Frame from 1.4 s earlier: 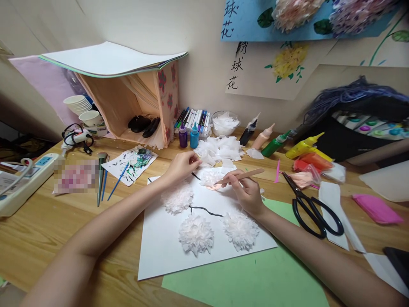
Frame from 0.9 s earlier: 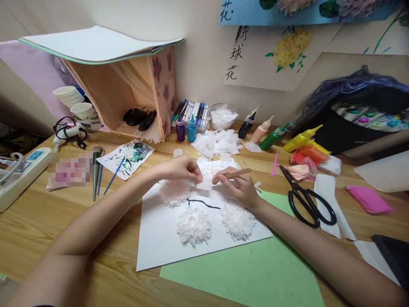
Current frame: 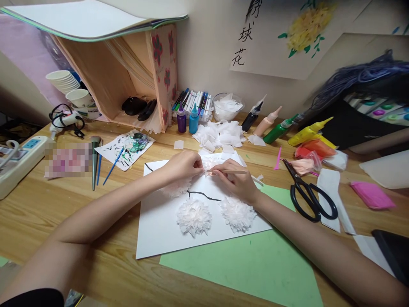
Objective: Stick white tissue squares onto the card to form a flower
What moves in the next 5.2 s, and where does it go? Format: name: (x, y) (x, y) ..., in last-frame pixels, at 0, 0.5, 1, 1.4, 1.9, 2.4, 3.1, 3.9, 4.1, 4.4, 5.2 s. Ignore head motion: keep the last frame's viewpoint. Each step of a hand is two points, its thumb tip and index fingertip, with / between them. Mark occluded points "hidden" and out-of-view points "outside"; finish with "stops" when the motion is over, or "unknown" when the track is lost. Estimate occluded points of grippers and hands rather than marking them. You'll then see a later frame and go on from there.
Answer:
wooden sculpting stick: (228, 172) (227, 174) (229, 168) (231, 172) (228, 167) (238, 169) (236, 167) (229, 166) (229, 165) (233, 166) (234, 172)
white tissue square: (179, 145) (179, 145) (179, 145) (179, 145) (179, 145) (179, 145) (198, 151) (202, 174) (202, 173) (210, 176) (210, 174)
left hand: (202, 169)/(200, 171) (204, 169)/(199, 172) (201, 173)/(200, 174) (202, 171)/(199, 173) (205, 166)/(198, 174) (174, 141)/(174, 140) (197, 153)/(193, 148) (204, 175)/(200, 170) (198, 171)/(198, 172) (207, 179)/(207, 180) (209, 169)/(207, 171)
right hand: (217, 172)/(211, 174) (216, 175)/(210, 176) (218, 168)/(212, 173) (219, 173)/(212, 174) (217, 169)/(211, 172) (226, 169)/(220, 173) (225, 167)/(219, 176) (220, 167)/(212, 173) (221, 166)/(213, 173) (222, 167)/(215, 172) (221, 172)/(213, 173)

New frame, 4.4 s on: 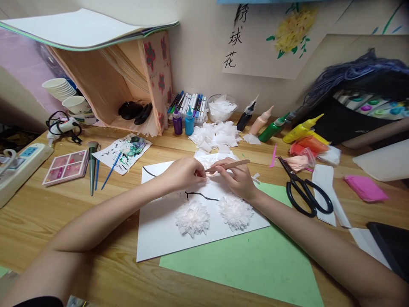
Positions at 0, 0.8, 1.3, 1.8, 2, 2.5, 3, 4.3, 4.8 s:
wooden sculpting stick: (228, 165) (229, 171) (239, 175) (229, 171) (228, 171) (227, 165) (229, 169) (237, 167) (245, 152)
left hand: (204, 180)/(204, 181) (206, 170)/(204, 171) (205, 171)/(205, 173) (205, 170)/(206, 172) (204, 170)/(206, 171) (189, 164)/(191, 165) (190, 165)/(191, 166) (190, 165)/(191, 166) (194, 155)/(193, 155)
right hand: (218, 167)/(211, 173) (217, 172)/(210, 174) (224, 174)/(217, 176) (216, 173)/(210, 174) (216, 172)/(210, 174) (216, 167)/(212, 173) (218, 171)/(213, 175) (224, 167)/(217, 169) (236, 150)/(227, 154)

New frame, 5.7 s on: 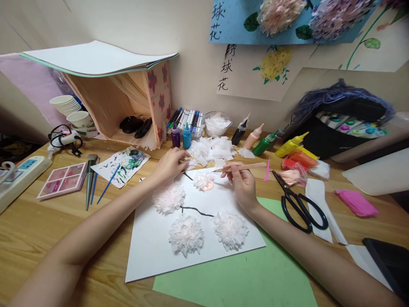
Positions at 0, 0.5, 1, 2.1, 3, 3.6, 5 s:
wooden sculpting stick: (240, 167) (240, 168) (226, 182) (220, 189) (219, 190) (219, 191) (222, 188)
white tissue square: (192, 162) (189, 163) (195, 199) (201, 188) stops
left hand: (188, 163)/(189, 158) (189, 159)/(188, 161) (196, 199)/(195, 200) (196, 183)/(197, 185) (197, 183)/(196, 186) (197, 184)/(196, 186) (186, 182)/(188, 181)
right hand: (233, 165)/(225, 169) (233, 166)/(225, 170) (215, 184)/(209, 190) (210, 191)/(203, 191) (210, 191)/(204, 192) (209, 192)/(203, 192) (210, 188)/(205, 192)

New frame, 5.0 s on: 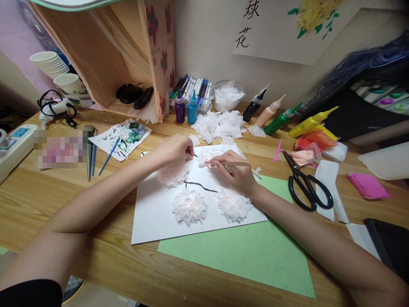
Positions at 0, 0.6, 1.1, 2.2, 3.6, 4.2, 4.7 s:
wooden sculpting stick: (229, 164) (232, 160) (232, 157) (240, 153) (230, 159) (230, 165) (228, 162)
white tissue square: hidden hidden hidden (192, 135) (203, 172) (206, 167) (204, 166)
left hand: (189, 158)/(191, 157) (189, 157)/(191, 157) (190, 155)/(192, 155) (191, 136)/(187, 136) (205, 169)/(205, 170) (201, 161)/(203, 163) (194, 154)/(194, 156)
right hand: (216, 163)/(210, 167) (220, 160)/(213, 166) (221, 157)/(215, 165) (229, 153)/(221, 161) (219, 160)/(212, 165) (218, 166)/(212, 168) (215, 164)/(209, 166)

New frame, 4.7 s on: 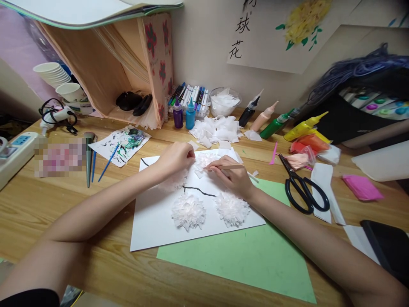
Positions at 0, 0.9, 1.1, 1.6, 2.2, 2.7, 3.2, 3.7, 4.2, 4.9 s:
wooden sculpting stick: (226, 167) (226, 165) (226, 165) (224, 169) (228, 164) (227, 164) (225, 162) (244, 150) (234, 153) (232, 157)
white tissue square: (193, 146) (193, 146) (193, 146) (193, 146) (193, 146) (193, 146) (193, 146) (193, 146) (191, 144) (197, 160)
left hand: (193, 159)/(193, 161) (191, 161)/(191, 161) (191, 161)/(191, 161) (190, 162)/(192, 162) (191, 161)/(192, 162) (190, 162)/(191, 162) (189, 162)/(191, 162) (188, 167)/(187, 152) (188, 140)/(184, 141) (196, 158)/(195, 150)
right hand: (213, 168)/(207, 171) (213, 167)/(208, 171) (215, 166)/(209, 171) (213, 170)/(207, 172) (216, 164)/(210, 171) (216, 165)/(209, 172) (214, 164)/(207, 169) (241, 145)/(233, 157) (234, 148)/(227, 157) (225, 154)/(218, 163)

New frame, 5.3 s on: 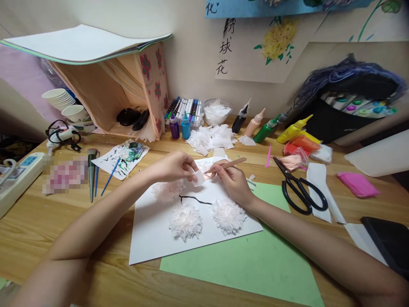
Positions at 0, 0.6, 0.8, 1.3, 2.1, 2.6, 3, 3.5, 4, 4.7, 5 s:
wooden sculpting stick: (226, 165) (231, 164) (237, 170) (224, 171) (225, 165) (220, 163) (253, 154) (243, 176) (271, 162) (240, 181) (232, 179)
white tissue square: (198, 178) (207, 176) (207, 176) (204, 175) hidden hidden hidden hidden hidden hidden hidden
white tissue square: hidden hidden hidden hidden hidden hidden (223, 162) (221, 161) (235, 163) (214, 183) (212, 179)
left hand: (196, 180)/(198, 175) (207, 173)/(207, 174) (206, 172)/(206, 173) (195, 163)/(197, 164) (188, 167)/(191, 166) (189, 167)/(191, 166) (190, 167)/(190, 161) (189, 165)/(194, 164) (190, 169)/(196, 163) stops
right hand: (217, 166)/(210, 173) (222, 164)/(215, 170) (225, 169)/(218, 174) (214, 171)/(208, 173) (215, 165)/(211, 174) (210, 165)/(209, 176) (239, 155)/(231, 155) (234, 166)/(230, 168) (246, 158)/(247, 156) (223, 179)/(220, 180) (221, 171)/(218, 169)

